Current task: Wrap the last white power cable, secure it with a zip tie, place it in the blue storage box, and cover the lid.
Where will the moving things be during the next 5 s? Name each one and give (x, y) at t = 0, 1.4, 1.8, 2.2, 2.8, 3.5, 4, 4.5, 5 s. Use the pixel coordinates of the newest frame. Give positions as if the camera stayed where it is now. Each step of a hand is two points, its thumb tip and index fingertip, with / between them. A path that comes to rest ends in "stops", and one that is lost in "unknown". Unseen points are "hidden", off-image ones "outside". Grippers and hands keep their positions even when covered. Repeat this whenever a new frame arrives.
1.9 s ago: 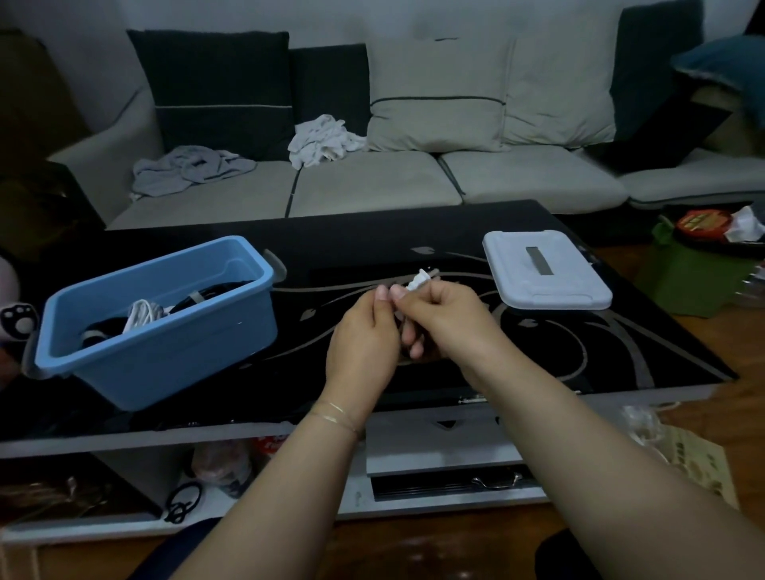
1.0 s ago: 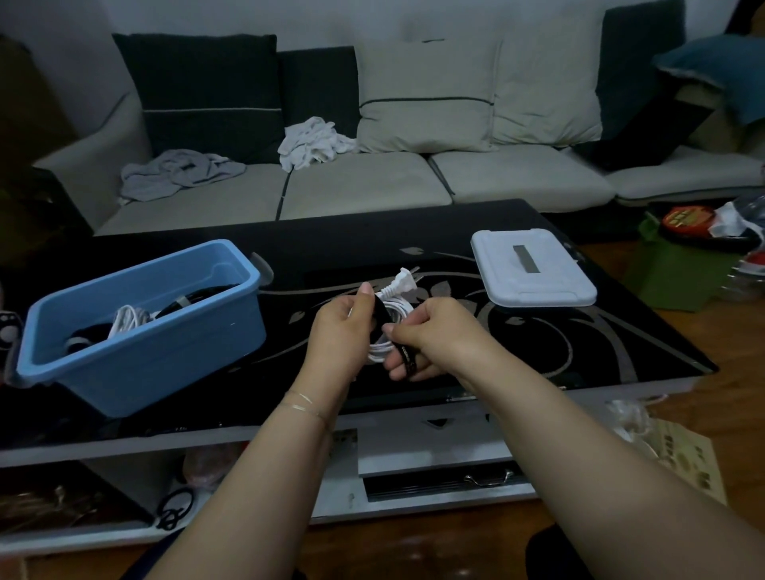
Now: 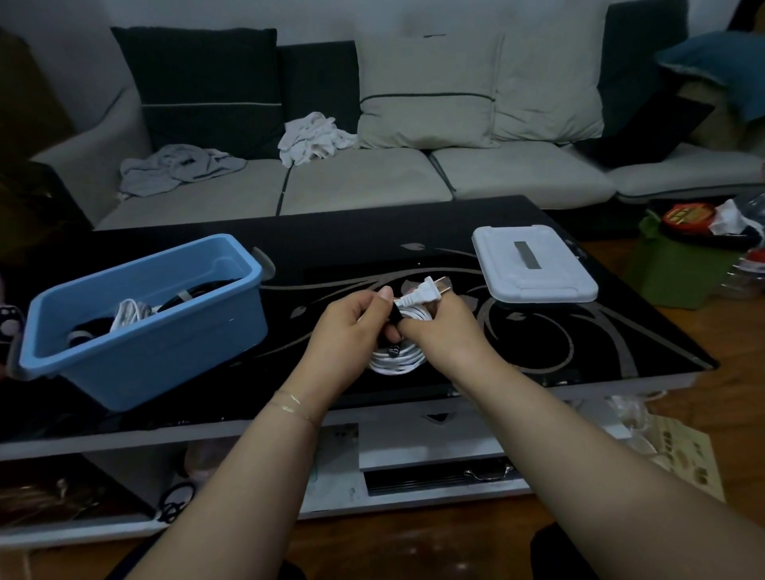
coiled white power cable: (399, 338) (432, 366) (441, 372) (424, 381) (416, 371) (405, 372) (385, 365) (390, 363) (401, 355)
black cable tie: (393, 317) hidden (410, 322) (409, 317) (404, 317) (403, 305) (371, 305) (367, 304) (381, 312)
left hand: (386, 287)/(399, 317) (440, 342)/(427, 337) (435, 349)/(421, 354) (423, 344)/(424, 348) (412, 332)/(424, 333) (403, 325)/(409, 332) (375, 308)/(384, 327) (375, 309)/(389, 304) (376, 294)/(401, 303)
right hand: (397, 321)/(398, 311) (420, 323)/(408, 329) (403, 325)/(403, 325) (390, 315)/(395, 320) (399, 292)/(397, 318) (389, 308)/(389, 304) (377, 332)/(374, 296) (377, 324)/(384, 286) (385, 313)/(397, 284)

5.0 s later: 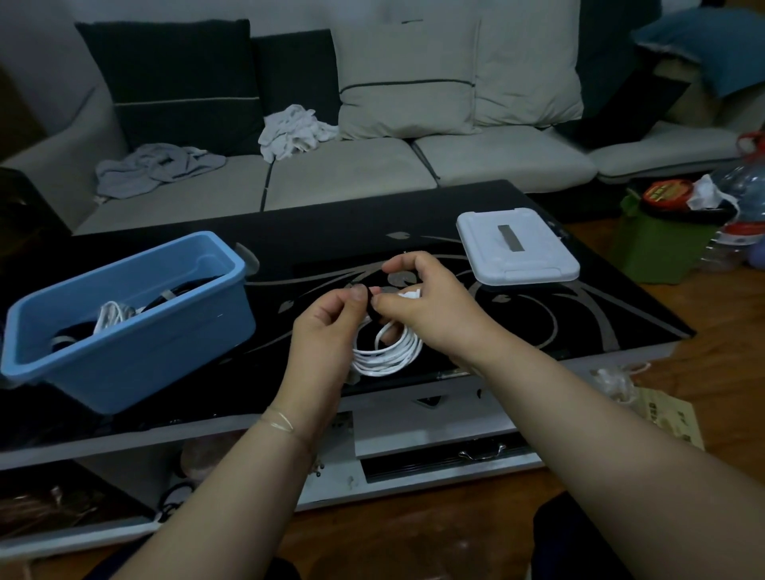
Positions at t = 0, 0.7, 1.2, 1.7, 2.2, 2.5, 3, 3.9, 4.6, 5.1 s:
coiled white power cable: (386, 341) (377, 349) (386, 349) (388, 368) (311, 300) (211, 232) (191, 270) (272, 244) hidden hidden
black cable tie: (365, 299) (371, 319) (377, 314) (370, 333) (285, 288) (182, 224) hidden hidden hidden hidden
blue plastic storage box: (132, 322) (132, 322) (132, 322) (132, 322) (132, 322) (132, 322) (132, 322) (213, 291) (222, 301) (221, 304)
white lid with gray handle: (515, 245) (515, 245) (515, 245) (515, 245) (515, 245) (515, 245) (515, 245) (511, 239) (205, 249) (204, 263)
left hand: (359, 281)/(383, 289) (367, 298)/(383, 311) (373, 311)/(388, 298) (380, 347)/(366, 336) (302, 296)/(298, 282) (202, 229)/(200, 223) (172, 257)/(174, 262) (319, 280)/(292, 281) (60, 256)/(115, 268) (132, 293)/(131, 291)
right hand: (369, 300)/(380, 271) (365, 294)/(380, 298) (376, 287)/(382, 285) (365, 307)/(370, 277) (386, 253)/(393, 245) (360, 277)/(369, 269) (341, 299)/(354, 296) (473, 267)/(494, 264) (294, 267)/(285, 256) (294, 275)/(278, 266)

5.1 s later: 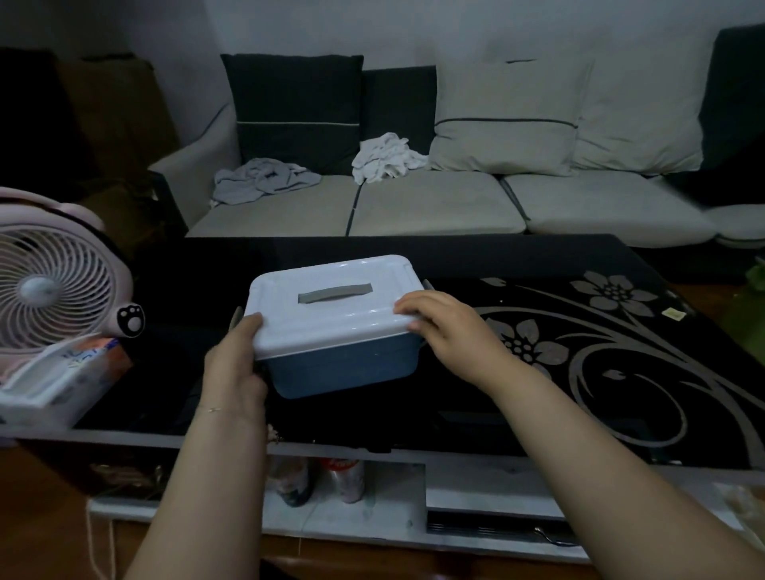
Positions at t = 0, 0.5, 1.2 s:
blue plastic storage box: (339, 338) (342, 338) (354, 322)
white lid with gray handle: (337, 301) (339, 301) (350, 286)
left hand: (265, 315)/(261, 311) (259, 309)/(241, 304) (289, 294)/(278, 299)
right hand: (411, 322)/(396, 310) (403, 318)/(395, 298) (412, 300)/(437, 280)

